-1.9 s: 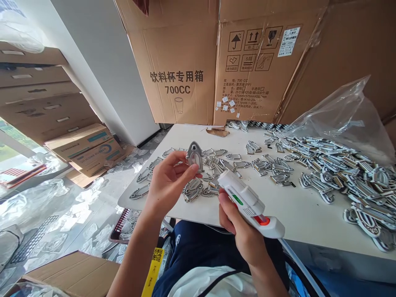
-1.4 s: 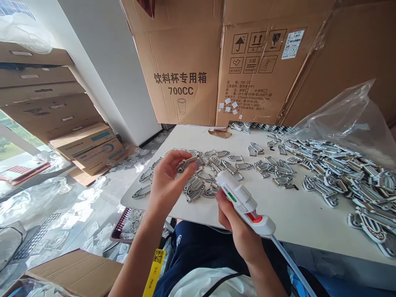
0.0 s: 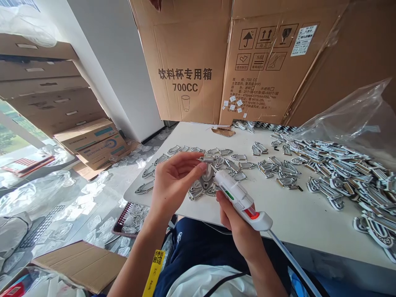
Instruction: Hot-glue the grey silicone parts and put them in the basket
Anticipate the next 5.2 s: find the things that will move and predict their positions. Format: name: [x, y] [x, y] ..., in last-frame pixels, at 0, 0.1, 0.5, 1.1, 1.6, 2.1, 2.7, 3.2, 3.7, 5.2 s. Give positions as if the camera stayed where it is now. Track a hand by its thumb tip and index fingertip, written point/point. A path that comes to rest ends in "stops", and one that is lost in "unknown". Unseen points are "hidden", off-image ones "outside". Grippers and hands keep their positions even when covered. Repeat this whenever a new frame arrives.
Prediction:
white hot glue gun: [238, 196] [239, 196] [241, 198] [242, 196] [234, 193] [264, 196] [271, 198] [263, 192] [266, 193] [260, 193]
grey silicone part: [207, 172] [208, 172] [208, 174] [208, 171] [200, 165] [211, 172] [225, 178] [227, 170] [219, 160] hidden
left hand: [209, 166]/[204, 157] [209, 166]/[204, 158] [209, 167]/[205, 159] [208, 166]/[203, 158] [204, 165]/[207, 163] [213, 166]/[205, 161] [222, 170]/[218, 171] [232, 182]/[226, 166] [227, 167]/[220, 158] [261, 144]/[256, 140]
right hand: [216, 190]/[230, 216] [217, 190]/[229, 216] [219, 189]/[228, 212] [219, 189]/[231, 215] [217, 187]/[222, 194] [232, 187]/[230, 189] [235, 185]/[230, 187] [234, 180]/[229, 181] [242, 179]/[229, 187] [241, 180]/[235, 184]

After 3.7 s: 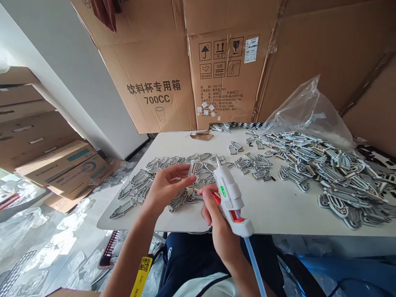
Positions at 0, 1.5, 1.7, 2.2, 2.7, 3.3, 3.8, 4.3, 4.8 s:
white hot glue gun: [230, 196] [228, 196] [232, 195] [211, 197] [199, 213] [205, 212] [208, 210] [206, 207] [208, 211]
grey silicone part: hidden [230, 148] [223, 137] [158, 166] [166, 178] [171, 179] [172, 179] [173, 172] [151, 173]
left hand: [198, 175]/[194, 166] [236, 144]/[231, 141] [225, 139]/[223, 139] [165, 170]/[164, 174] [171, 182]/[169, 177] [173, 186]/[175, 184] [173, 185]/[174, 185] [165, 182]/[171, 177] [162, 172]/[163, 171]
right hand: [205, 187]/[199, 196] [208, 187]/[207, 191] [211, 188]/[208, 194] [191, 191]/[196, 203] [178, 204]/[180, 218] [182, 206]/[187, 226] [183, 206]/[189, 229] [184, 202]/[188, 220] [182, 209]/[185, 216]

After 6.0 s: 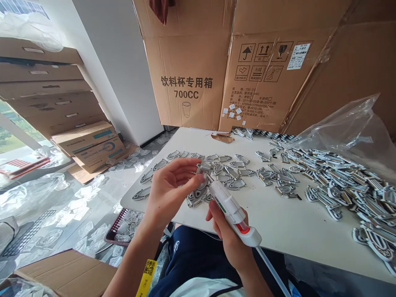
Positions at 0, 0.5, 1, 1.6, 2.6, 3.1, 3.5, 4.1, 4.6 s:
white hot glue gun: [231, 210] [233, 211] [234, 211] [230, 205] hidden hidden hidden [240, 198] [229, 210]
grey silicone part: [204, 174] [205, 175] [205, 176] [199, 172] [210, 148] hidden hidden hidden hidden
grey silicone part: hidden hidden hidden hidden hidden hidden [270, 174] [205, 168] [200, 170]
left hand: [206, 176]/[203, 164] [207, 178]/[204, 165] [207, 179]/[204, 165] [200, 174]/[206, 168] [219, 144]/[216, 141] [274, 171]/[271, 169] [277, 161]/[272, 158] [212, 172]/[207, 164] [203, 177]/[202, 164]
right hand: [209, 199]/[209, 221] [210, 200]/[216, 227] [212, 201]/[217, 228] [212, 196]/[210, 216] unknown

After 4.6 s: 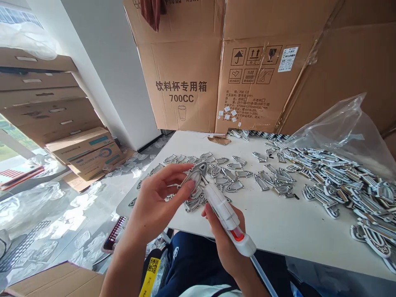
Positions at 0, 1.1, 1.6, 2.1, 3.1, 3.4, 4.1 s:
grey silicone part: [194, 176] [196, 172] [181, 177] [192, 176] stops
left hand: [197, 182]/[196, 169] [191, 175]/[197, 169] [193, 174]/[185, 161] [197, 178]/[192, 171] [198, 180]/[195, 171] [199, 181]/[195, 171] [194, 181]/[198, 174]

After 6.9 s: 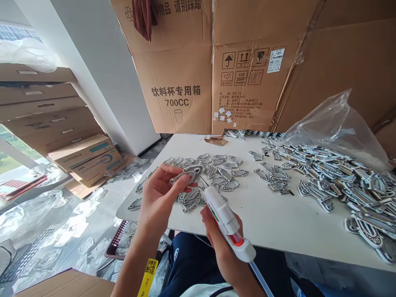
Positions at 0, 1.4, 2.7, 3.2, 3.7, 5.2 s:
white hot glue gun: [225, 219] [230, 218] [232, 220] [230, 215] [231, 216] [232, 211]
grey silicone part: [187, 175] [198, 174] [187, 182] [195, 179] [197, 184] [198, 178]
left hand: [190, 175]/[182, 175] [192, 184]/[190, 183] [198, 176]/[194, 173] [196, 175]/[191, 178] [197, 179]/[189, 184] [196, 183]/[193, 185]
right hand: [201, 211]/[204, 224] [207, 204]/[213, 215] [206, 207]/[210, 220] [206, 204]/[212, 214] [207, 205]/[214, 224] [212, 203]/[214, 215]

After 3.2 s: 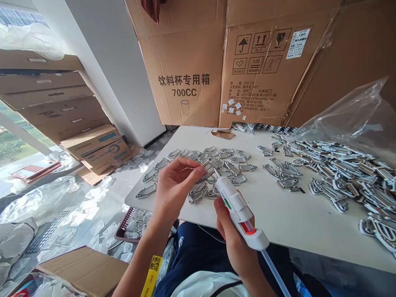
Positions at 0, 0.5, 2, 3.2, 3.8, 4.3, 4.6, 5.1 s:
white hot glue gun: [238, 208] [240, 209] [241, 204] [274, 208] [269, 205] [268, 201] [263, 201] [286, 212]
grey silicone part: [204, 170] [206, 175] [208, 169] [232, 189] [231, 187] [203, 143] [205, 143] hidden
left hand: [206, 166]/[199, 168] [207, 169]/[198, 175] [205, 174]/[202, 175] [235, 185]/[221, 189] [235, 202]/[233, 182] [205, 150]/[206, 146] [210, 142]/[207, 139] [277, 168]/[279, 162]
right hand: [215, 195]/[219, 206] [216, 197]/[221, 216] [221, 195]/[222, 206] [241, 191]/[239, 208] [238, 190]/[237, 192] [246, 185]/[236, 201] [244, 186]/[234, 201] [258, 191]/[247, 207]

